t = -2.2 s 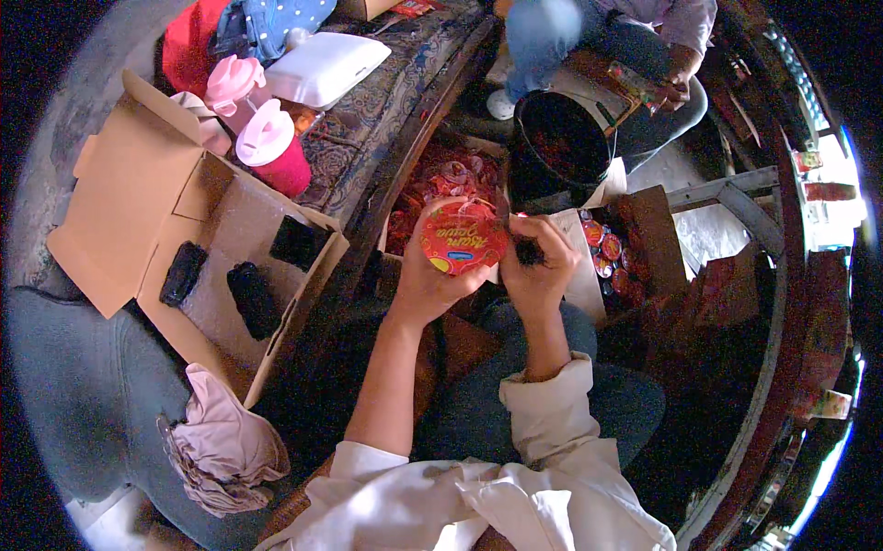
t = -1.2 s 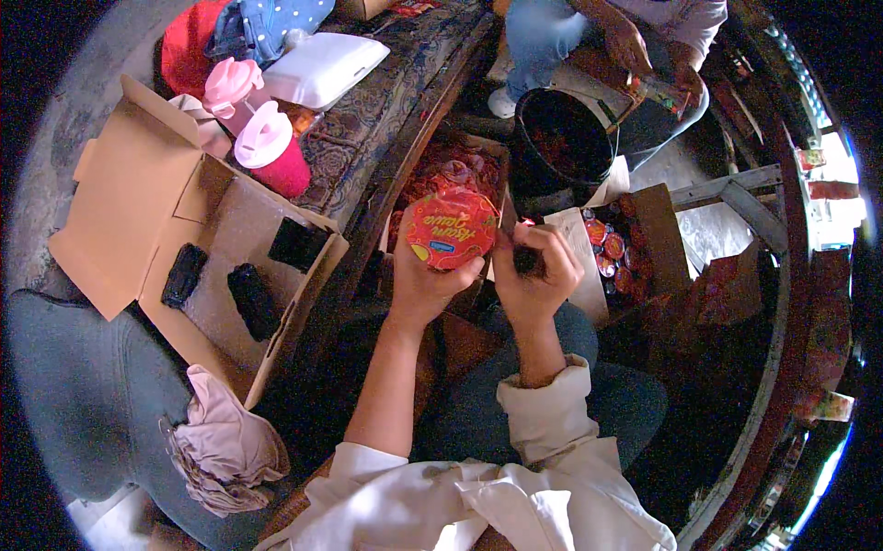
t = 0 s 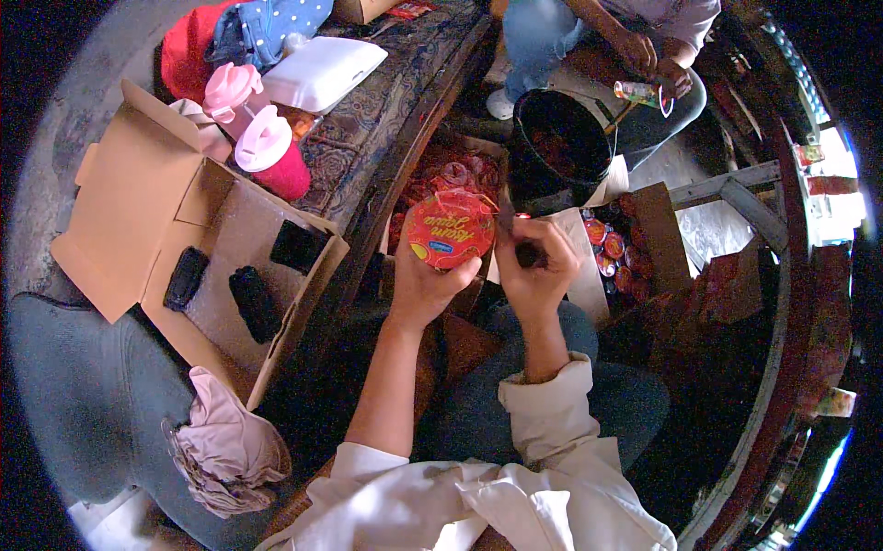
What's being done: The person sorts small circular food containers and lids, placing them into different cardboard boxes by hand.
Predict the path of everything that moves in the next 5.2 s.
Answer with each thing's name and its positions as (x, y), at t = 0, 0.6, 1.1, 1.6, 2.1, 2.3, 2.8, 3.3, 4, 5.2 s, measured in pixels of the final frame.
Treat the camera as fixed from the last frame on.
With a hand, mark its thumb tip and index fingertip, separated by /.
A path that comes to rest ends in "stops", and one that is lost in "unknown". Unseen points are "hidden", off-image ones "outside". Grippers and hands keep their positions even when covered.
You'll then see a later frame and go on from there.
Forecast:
plastic drink cup with red foil lid: (451, 231) (459, 236) (452, 239) (441, 235) (425, 227) (425, 224) (418, 221) (417, 221) (430, 229) (446, 234)
small knife blade: (505, 215) (502, 214) (508, 208) (510, 188) (470, 207) (472, 207) (475, 204) (479, 190) (475, 207) (491, 204)
left hand: (480, 257)/(453, 206) (486, 265)/(462, 209) (486, 268)/(456, 207) (476, 262)/(445, 209) (464, 242)/(424, 202) (463, 235)/(425, 201) (461, 231)/(414, 200) (460, 230)/(406, 199) (480, 244)/(409, 195) (490, 259)/(432, 200)
right hand: (505, 232)/(514, 225) (503, 233)/(508, 215) (506, 228)/(515, 216) (509, 209)/(517, 194) (463, 209)/(467, 176) (471, 214)/(474, 171) (492, 213)/(486, 177) (487, 217)/(505, 176) (495, 227)/(491, 214) (492, 226)/(498, 206)

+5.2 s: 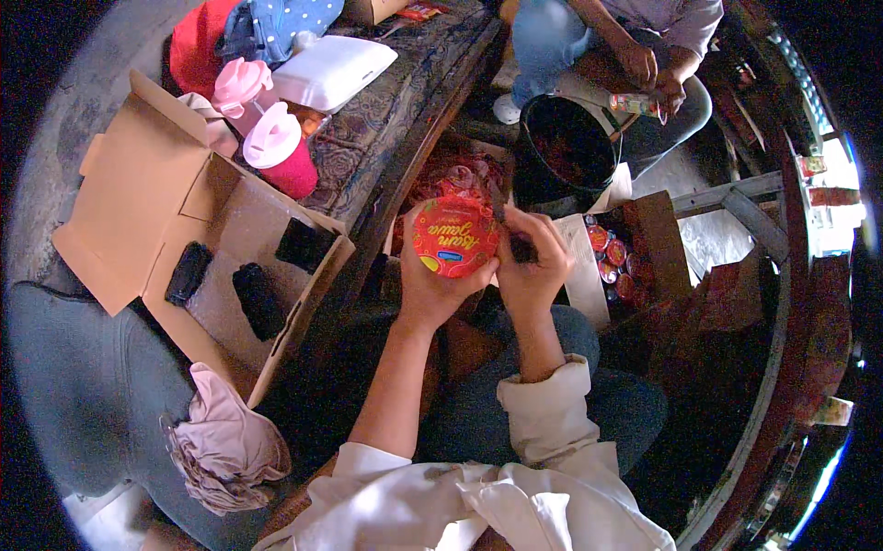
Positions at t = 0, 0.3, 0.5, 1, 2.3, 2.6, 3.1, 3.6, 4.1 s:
small knife blade: (499, 208) (512, 205) (507, 197) (501, 205) (514, 193) (473, 220) (469, 227) (472, 225) (523, 223)
left hand: (497, 262)/(441, 202) (493, 254)/(429, 202) (493, 256)/(433, 200) (502, 267)/(446, 202) (486, 249)/(437, 199) (500, 259)/(469, 206) (500, 257)/(471, 206) (499, 258)/(470, 207) (493, 254)/(443, 199)
right hand: (499, 230)/(506, 210) (516, 224)/(523, 210) (506, 223)/(507, 210) (499, 225)/(506, 221) (517, 208)/(530, 192) (503, 230)/(481, 212) (500, 245)/(472, 229) (505, 243)/(479, 230) (561, 236)/(537, 222)

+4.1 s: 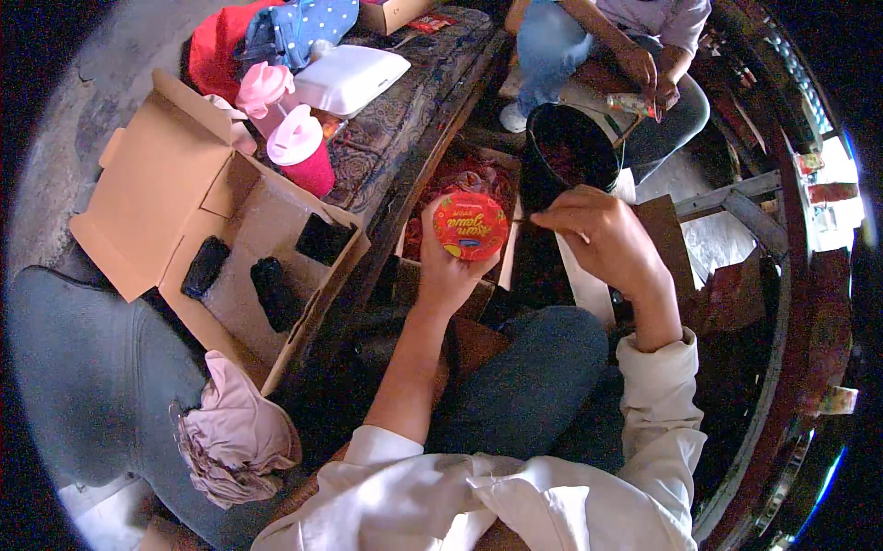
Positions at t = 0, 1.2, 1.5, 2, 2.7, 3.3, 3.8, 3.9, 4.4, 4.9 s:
plastic drink cup with red foil lid: (470, 226) (466, 222) (467, 221) (466, 219) (463, 218) (460, 228) (486, 211) (508, 197) (561, 162) (548, 160)
small knife blade: (530, 218) (474, 204) (473, 207) (476, 214) (487, 232) (627, 267) (638, 255) (637, 259) (641, 245) (641, 242)
left hand: (503, 249)/(455, 197) (495, 236)/(447, 198) (493, 234)/(443, 198) (494, 237)/(446, 199) (492, 233)/(440, 198) (484, 244)/(437, 207) (506, 230)/(471, 187) (524, 216)/(493, 174) (569, 174)/(555, 145) (545, 171)/(546, 149)
right hand: (566, 230)/(543, 216) (499, 218)/(484, 204) (497, 220)/(489, 210) (501, 221)/(493, 215) (506, 239)/(494, 229) (626, 275)/(638, 247) (641, 256)/(645, 246) (641, 256)/(640, 248) (642, 246)/(646, 237) (640, 246)/(644, 236)

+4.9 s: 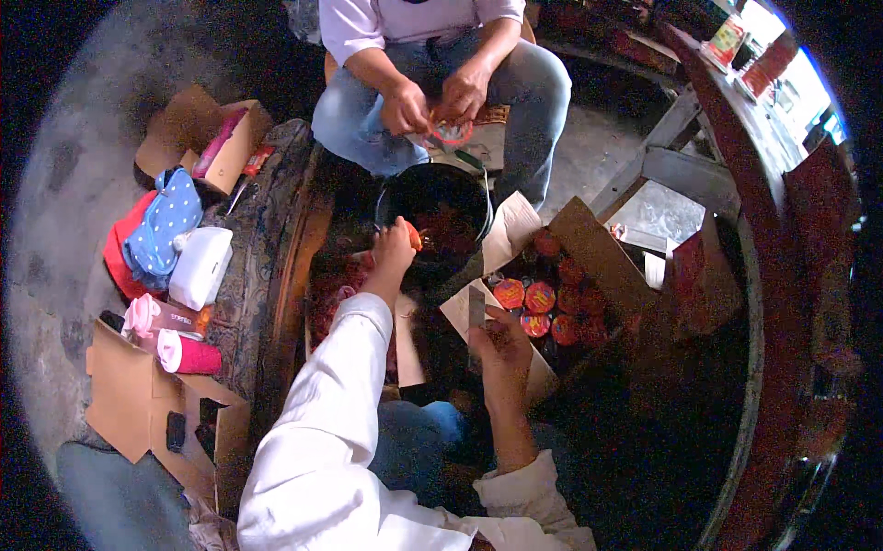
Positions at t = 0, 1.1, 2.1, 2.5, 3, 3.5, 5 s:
plastic drink cup with red foil lid: (408, 237) (407, 238) (423, 231) (426, 241) (318, 290) (268, 391) (250, 391)
small knife blade: (476, 322) (473, 321) (492, 330) (496, 327) (495, 322) (344, 371) (262, 380)
left hand: (411, 249)/(401, 227) (407, 232)/(403, 224) (433, 241)/(420, 225) (441, 251)/(435, 244) (340, 307)/(316, 279) (291, 409)/(260, 372) (270, 391)/(230, 378)
right hand: (471, 330)/(483, 309) (469, 330)/(482, 309) (485, 340)/(502, 317) (488, 337)/(509, 315) (493, 331)/(506, 309) (345, 383)/(349, 357) (284, 387)/(266, 380)

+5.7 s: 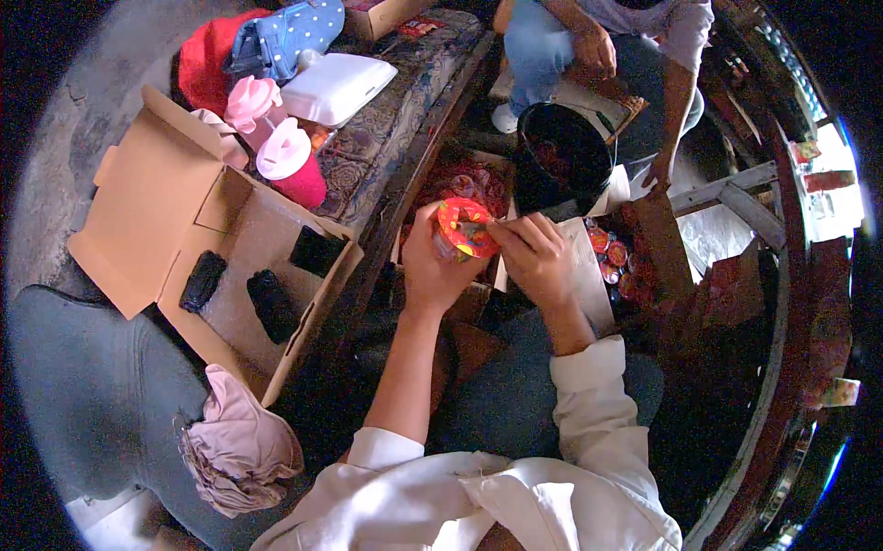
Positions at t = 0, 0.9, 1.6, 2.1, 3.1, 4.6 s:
plastic drink cup with red foil lid: (462, 231) (470, 235) (476, 239) (465, 221) (473, 233) (484, 256)
small knife blade: (479, 227) (485, 233) (489, 226) (510, 211) (497, 221) (516, 199)
left hand: (494, 246)/(452, 204) (492, 255)/(465, 211) (498, 264)/(478, 218) (486, 241)/(459, 202) (491, 254)/(470, 214) (489, 276)/(484, 235)
right hand: (503, 246)/(491, 226) (509, 239)/(494, 201) (507, 234)/(500, 199) (521, 227)/(527, 196) (500, 229)/(501, 221) (521, 205)/(521, 199)

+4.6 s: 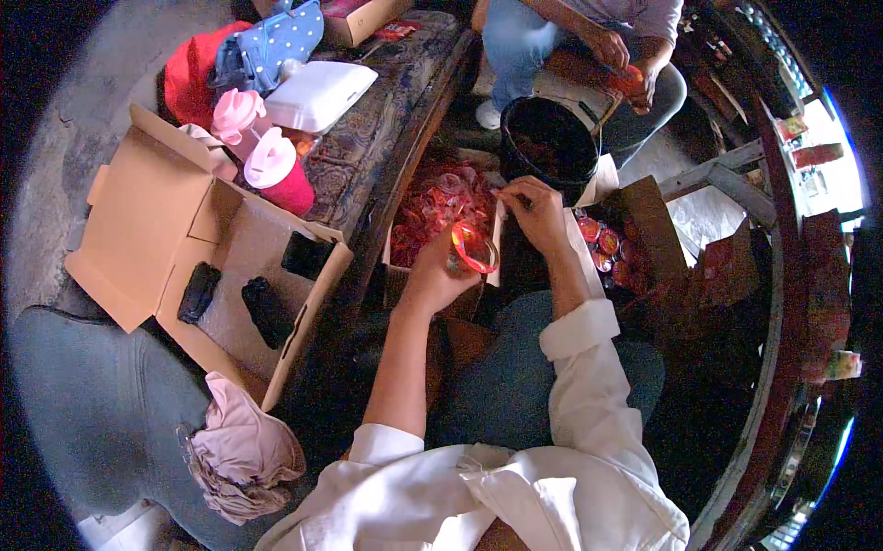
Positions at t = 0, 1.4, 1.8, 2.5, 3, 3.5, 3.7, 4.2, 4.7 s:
plastic drink cup with red foil lid: (470, 251) (437, 224) (442, 222) (442, 222) (444, 223) (448, 226) stops
small knife blade: (499, 193) (483, 200) (469, 213) (463, 220) (460, 219) (460, 220) (461, 223) stops
left hand: (476, 270)/(469, 230) (466, 228)/(439, 205) (462, 226)/(443, 204) (465, 231)/(437, 204) (469, 233)/(444, 203) (474, 238)/(454, 208) (472, 241)/(454, 207) (472, 249)/(458, 219) (470, 249)/(457, 215)
right hand: (505, 198)/(505, 192) (489, 199)/(492, 194) (487, 225)/(486, 217) (483, 232)/(477, 221) (480, 230)/(473, 220) (479, 235)/(479, 228) (486, 232)/(476, 221) stops

